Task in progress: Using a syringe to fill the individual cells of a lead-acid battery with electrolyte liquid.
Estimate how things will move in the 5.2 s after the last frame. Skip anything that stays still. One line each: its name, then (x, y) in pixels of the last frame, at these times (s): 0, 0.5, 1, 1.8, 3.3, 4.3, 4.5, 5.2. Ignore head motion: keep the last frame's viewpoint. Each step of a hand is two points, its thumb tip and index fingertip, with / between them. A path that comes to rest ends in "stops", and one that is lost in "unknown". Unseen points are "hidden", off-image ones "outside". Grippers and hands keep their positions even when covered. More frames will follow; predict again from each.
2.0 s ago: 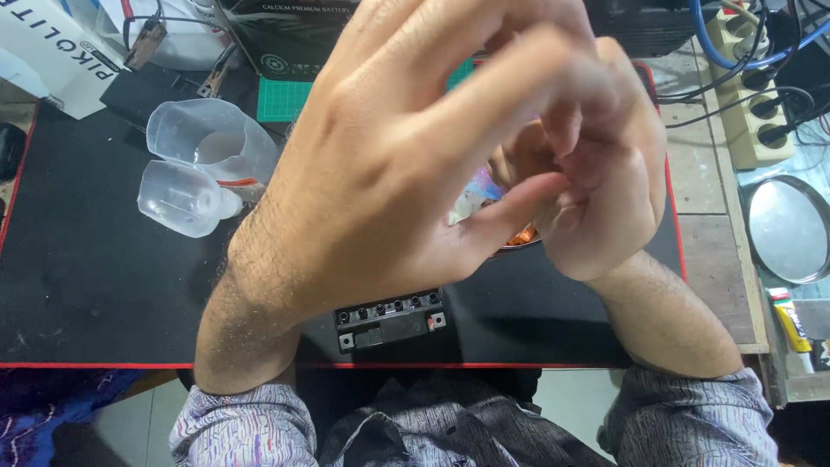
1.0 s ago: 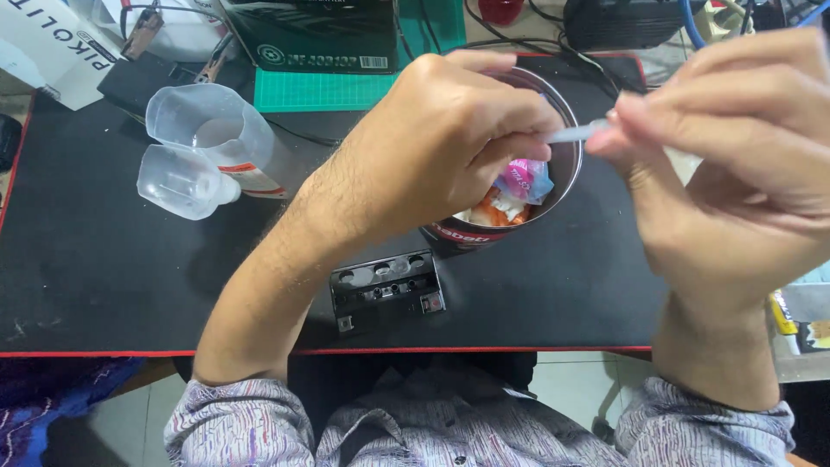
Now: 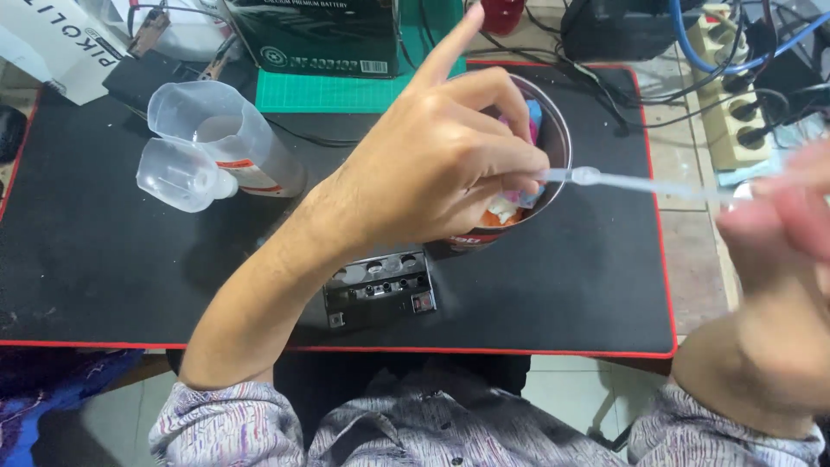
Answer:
thin translucent plastic syringe: (586, 176) (563, 199) (573, 216) (556, 224) (553, 223) (544, 219) (543, 219) (547, 231)
left hand: (546, 179)/(540, 176) (541, 188)/(532, 198) (535, 182)/(531, 206) (529, 189)/(530, 206) (519, 186)/(519, 198) (506, 177)/(512, 196) (512, 186)/(509, 196) (519, 199)/(525, 209)
right hand: (737, 197)/(714, 225) (572, 199)/(611, 229) (671, 245)/(694, 280) (588, 217)/(596, 254) (644, 320)/(645, 299) (630, 280)/(617, 289) (603, 282)/(599, 276) (614, 288)/(601, 287)

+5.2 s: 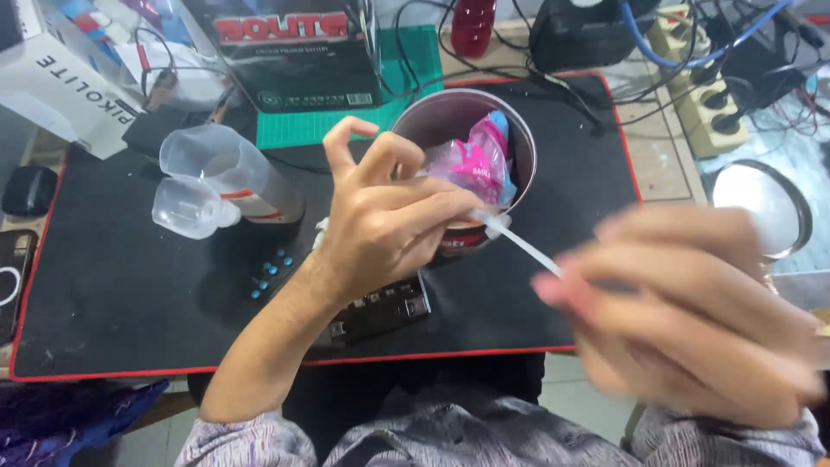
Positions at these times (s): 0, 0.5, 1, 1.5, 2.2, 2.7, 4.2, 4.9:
thin translucent plastic syringe: (495, 226) (461, 230) (373, 290) (370, 276) (377, 275) hidden hidden hidden
left hand: (474, 202)/(481, 210) (428, 252)/(437, 242) (369, 297)/(363, 300) (368, 285)/(365, 285) (354, 299)/(336, 269) (352, 291)/(353, 291) (309, 262)/(320, 296) (311, 259)/(321, 292)
right hand: (551, 267)/(540, 267) (463, 280)/(479, 185) (372, 303)/(379, 282) (377, 288)/(375, 277) (378, 290)/(378, 280) (365, 296)/(370, 280) (370, 293)/(384, 299) (369, 295)/(388, 302)

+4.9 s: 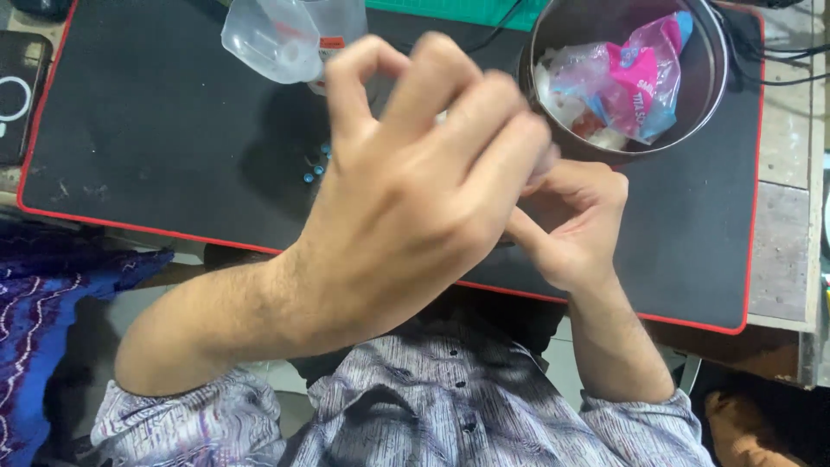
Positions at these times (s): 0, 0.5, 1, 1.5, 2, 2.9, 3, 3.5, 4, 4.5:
thin translucent plastic syringe: hidden hidden hidden (509, 167) (515, 159) (511, 149) (509, 171) (512, 163) (518, 153) (510, 139)
left hand: (485, 120)/(490, 169) (504, 120)/(510, 164) (520, 127)/(545, 148) (502, 132)/(555, 128) (478, 133)/(524, 143) (497, 127)/(522, 135) (493, 131)/(536, 124) (496, 152)/(524, 123) (497, 141)/(532, 123) (500, 138)/(524, 120)
right hand: (490, 195)/(505, 210) (485, 190)/(492, 192) stops

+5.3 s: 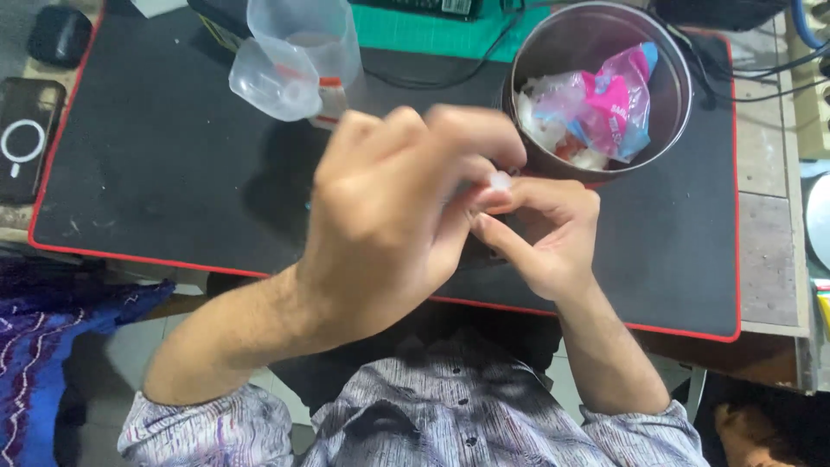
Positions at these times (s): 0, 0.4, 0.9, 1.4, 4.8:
thin translucent plastic syringe: (498, 183) (489, 197) (491, 179) (493, 181) (480, 199)
left hand: (474, 160)/(505, 161) (469, 157)/(491, 176) (459, 158)/(498, 152) (516, 185)/(491, 110) (428, 456)/(427, 351)
right hand: (475, 211)/(478, 210) (473, 212)/(483, 211) (469, 208)/(480, 210) (474, 211)/(482, 220) (411, 288)/(428, 295)

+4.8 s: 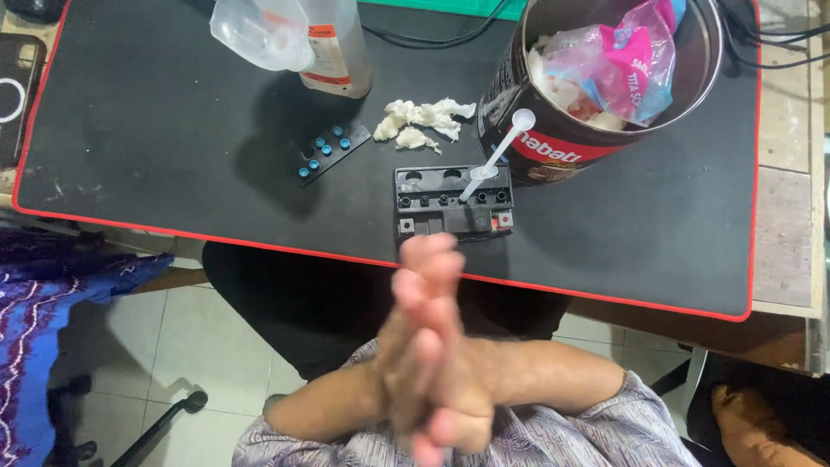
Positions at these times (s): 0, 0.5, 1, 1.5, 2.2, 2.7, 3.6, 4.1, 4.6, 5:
thin translucent plastic syringe: (486, 171) (486, 171) (486, 171) (486, 171) (526, 167) (730, 120) (761, 50) (775, 18) hidden hidden
left hand: (423, 443)/(424, 333) (370, 336)/(395, 344) (462, 298)/(386, 249) (490, 247)/(464, 168) (472, 272)/(410, 190) (429, 214)/(390, 135) (648, 55)/(656, 21) (651, 9)/(653, 10) (652, 17)/(645, 10) (637, 13)/(635, 8)
right hand: (411, 269)/(427, 275) (651, 305)/(631, 270) (661, 202)/(636, 212) (551, 175)/(545, 101) (544, 155)/(533, 155) outside outside outside/(772, 19) outside outside

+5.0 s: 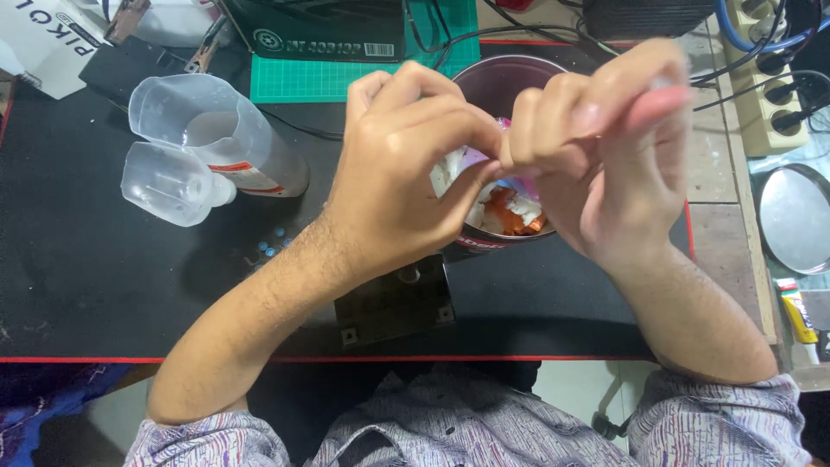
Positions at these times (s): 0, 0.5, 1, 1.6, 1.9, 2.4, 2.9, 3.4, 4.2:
thin translucent plastic syringe: hidden hidden hidden (596, 162) (598, 150) (601, 128) (593, 137) (590, 172) (571, 204)
left hand: (505, 152)/(497, 157) (509, 168)/(506, 162) (513, 165)/(509, 167) (518, 168)/(510, 170) (511, 174)/(511, 173) (519, 162)/(513, 163) (514, 165)/(513, 179) (518, 175)/(514, 184) (518, 190)/(523, 214)
right hand: (660, 105)/(582, 125) (637, 105)/(596, 122) (624, 130)/(603, 147) (624, 141)/(625, 137) (694, 119)/(604, 150) (654, 104)/(634, 76) (749, 86)/(730, 122) (633, 138)/(694, 191) (565, 202)/(623, 203)

